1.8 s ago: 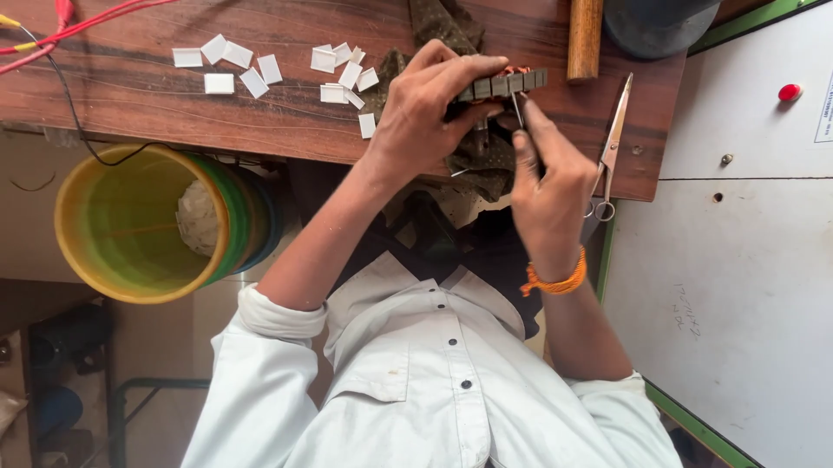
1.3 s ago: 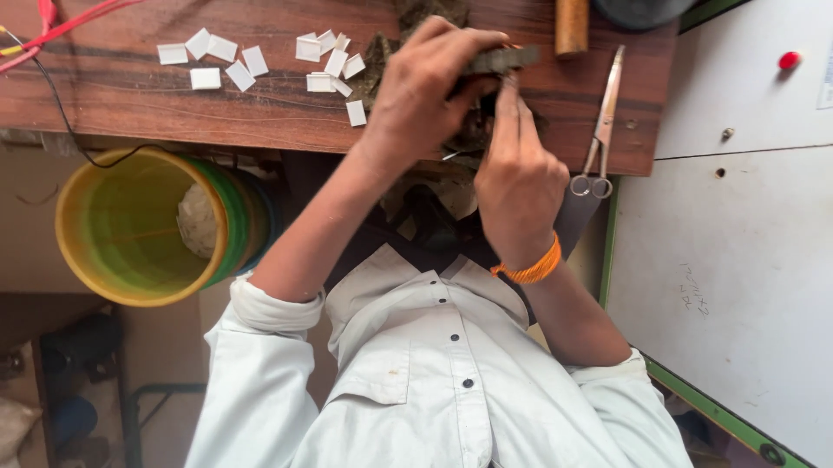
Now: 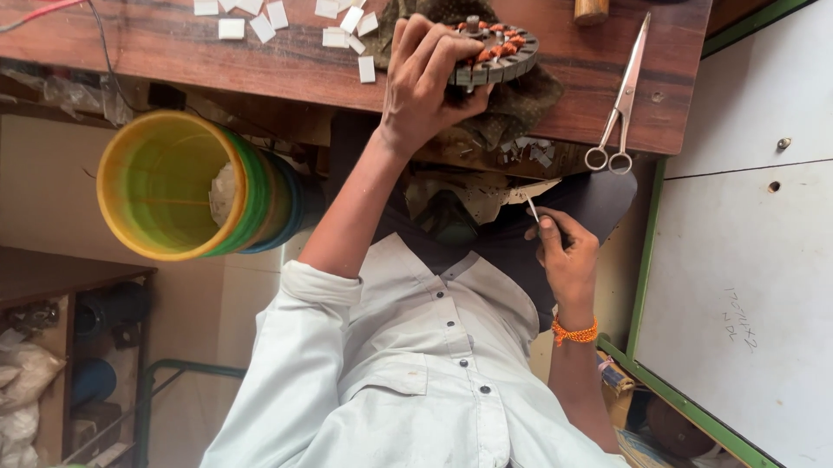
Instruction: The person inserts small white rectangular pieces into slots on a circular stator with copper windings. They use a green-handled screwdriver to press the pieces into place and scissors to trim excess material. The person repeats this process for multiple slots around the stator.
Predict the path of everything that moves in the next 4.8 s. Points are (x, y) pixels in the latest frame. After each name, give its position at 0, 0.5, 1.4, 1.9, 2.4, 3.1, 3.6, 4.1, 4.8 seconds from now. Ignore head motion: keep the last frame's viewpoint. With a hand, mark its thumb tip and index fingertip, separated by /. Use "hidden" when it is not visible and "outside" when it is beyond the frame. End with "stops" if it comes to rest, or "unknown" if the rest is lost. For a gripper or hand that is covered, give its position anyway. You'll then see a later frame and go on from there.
circular stator with copper windings: (484, 55) (482, 51) (478, 44) (505, 23) (431, 18) (519, 45) (523, 37) (524, 36) (517, 30)
green-handled screwdriver: (538, 221) (599, 261) (681, 288) (693, 235) (574, 69) (684, 56) (637, 9) (632, 6) (615, 47)
right hand: (544, 215)/(533, 211) (603, 259)/(616, 231) (673, 270)/(680, 262) (693, 232)/(762, 218) (583, 77)/(616, 51) (682, 58)/(819, 3) (612, 2)/outside (603, 2)/outside (583, 44)/(690, 14)

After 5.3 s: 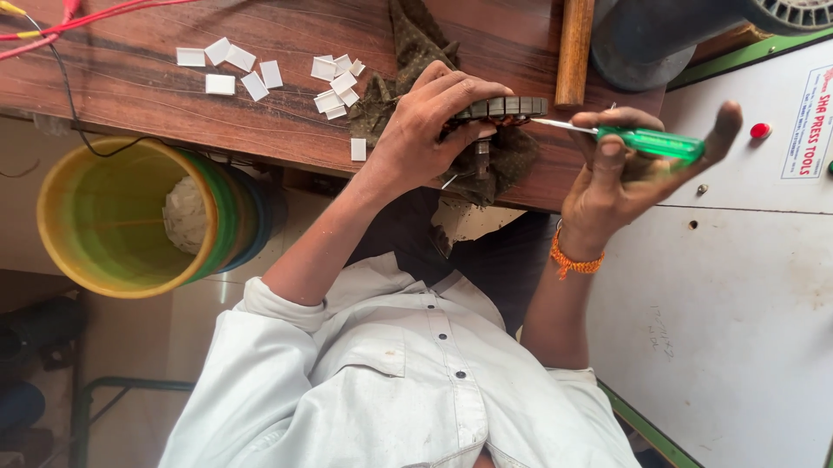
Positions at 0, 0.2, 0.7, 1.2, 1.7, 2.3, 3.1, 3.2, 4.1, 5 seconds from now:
circular stator with copper windings: (492, 109) (491, 109) (489, 113) (487, 107) (490, 118) (478, 129) (474, 130) (467, 135) (459, 120) (459, 120)
green-handled screwdriver: (622, 137) (603, 128) (573, 122) (552, 156) (544, 99) (535, 146) stops
steel scissors: (593, 165) (593, 165) (593, 165) (593, 165) (593, 165) (593, 165) (593, 165) (593, 165) (572, 179) (568, 285)
small white rectangular piece: (358, 149) (358, 149) (358, 149) (358, 149) (358, 149) (358, 149) (358, 149) (358, 153) (361, 179) (475, 277)
left hand: (492, 129)/(505, 88) (487, 132)/(500, 90) (482, 133)/(505, 88) (480, 124)/(499, 91) (463, 129)/(495, 102) (452, 149)/(469, 103) (454, 149)/(453, 104) (448, 162)/(433, 105) (369, 173)/(357, 169) (465, 280)/(468, 268)
right hand: (609, 136)/(730, 117) (586, 126)/(689, 98) (541, 120)/(597, 88) (516, 143)/(570, 129) (538, 109)/(565, 72) (486, 151)/(506, 102) (467, 143)/(481, 101) unknown

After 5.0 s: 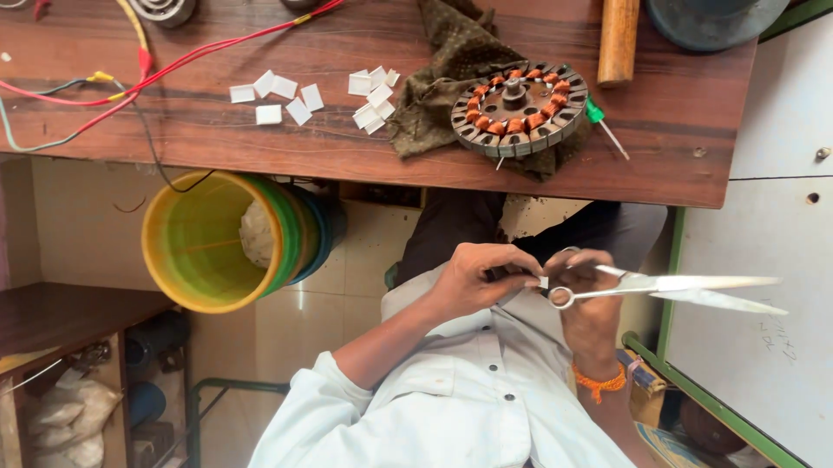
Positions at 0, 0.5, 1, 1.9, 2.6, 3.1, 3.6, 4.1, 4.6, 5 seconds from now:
steel scissors: (657, 286) (618, 267) (594, 258) (546, 267) (532, 267) (525, 269) (520, 269) (528, 273) stops
small white rectangular piece: (543, 282) (528, 267) (529, 252) (532, 221) (526, 221) (521, 227) stops
left hand: (532, 283)/(535, 270) (522, 269)/(523, 257) (520, 262)/(529, 249) (528, 214)/(533, 208) (525, 211)/(524, 214) (519, 217)/(518, 221) (515, 217)/(512, 222) (520, 219)/(519, 224) stops
right hand: (555, 293)/(571, 259) (534, 276)/(546, 265) (523, 254)/(538, 241) (523, 344)/(509, 290) (517, 344)/(507, 299) (509, 351)/(503, 300) (509, 344)/(505, 309) (514, 355)/(500, 307) (518, 350)/(506, 301) (517, 343)/(514, 317)

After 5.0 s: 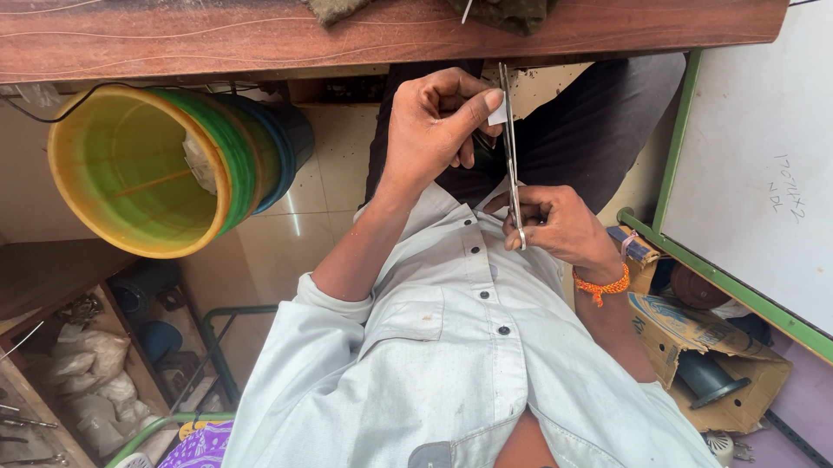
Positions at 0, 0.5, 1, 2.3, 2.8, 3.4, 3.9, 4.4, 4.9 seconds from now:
steel scissors: (512, 156) (674, 128) (580, 147) (505, 165) (511, 165) (641, 123) (649, 102) (514, 162) (520, 163)
small white rectangular piece: (497, 109) (498, 130) (514, 158) (498, 113) (495, 111) (504, 99) (533, 136) (516, 112) (510, 112)
left hand: (497, 92)/(494, 103) (501, 133)/(509, 108) (511, 168)/(525, 146) (493, 101)/(496, 94) (491, 98)/(494, 93) (494, 92)/(499, 84) (530, 139)/(537, 114) (508, 104)/(514, 100) (509, 102)/(511, 105)
right hand: (501, 245)/(498, 215) (562, 189)/(558, 138) (527, 158)/(533, 142) (500, 262)/(480, 206) (509, 249)/(496, 209) (550, 206)/(546, 164) (537, 143)/(555, 116) (497, 246)/(488, 189) (508, 246)/(501, 206)

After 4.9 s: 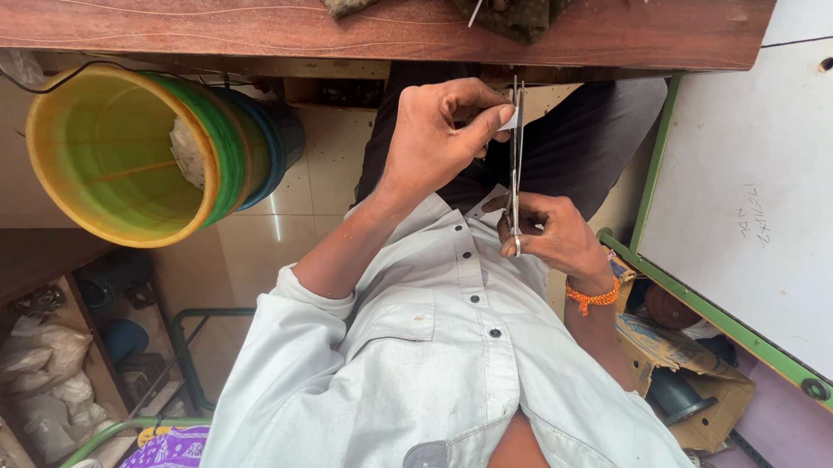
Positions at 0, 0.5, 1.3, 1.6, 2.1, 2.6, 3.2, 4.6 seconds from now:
steel scissors: (515, 169) (514, 168) outside stops
small white rectangular piece: (509, 118) (506, 117) (486, 141) (495, 138) (487, 143) (498, 123) (519, 129) (509, 139)
left hand: (509, 108)/(510, 112) (505, 103)/(508, 108) (476, 141)/(481, 129) (486, 140)/(483, 139) (475, 137)/(479, 135) (488, 131)/(491, 112) (501, 138)/(512, 124) (506, 144)/(501, 125)
right hand: (498, 253)/(492, 214) (500, 248)/(499, 224) (664, 54)/(672, 8) (494, 142)/(496, 121) (489, 141)/(496, 135) (506, 118)/(501, 109) (515, 124)/(533, 123) (503, 136)/(517, 123)

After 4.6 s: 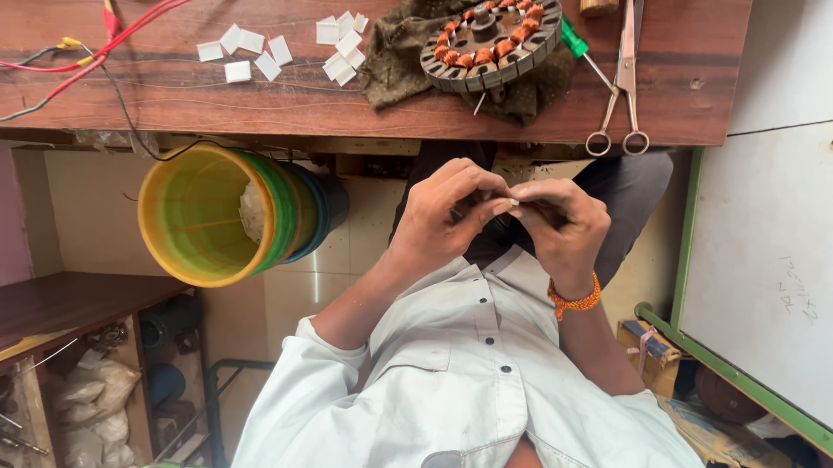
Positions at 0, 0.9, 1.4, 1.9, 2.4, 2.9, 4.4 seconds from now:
circular stator with copper windings: (491, 42) (491, 42) (524, 46) (527, 1) outside outside (518, 9)
small white rectangular piece: (514, 203) (534, 208) (682, 193) (675, 162) (529, 39) (544, 25) (547, 29)
left hand: (508, 206)/(503, 190) (518, 216)/(516, 195) (525, 37)/outside outside (508, 20)/outside (526, 19)/outside (533, 36)/outside
right hand: (512, 201)/(523, 191) (548, 202)/(538, 200) (685, 206)/(682, 194) (678, 163)/(692, 151) (539, 31)/(544, 26) (545, 23)/(558, 17) (559, 23)/(557, 13)

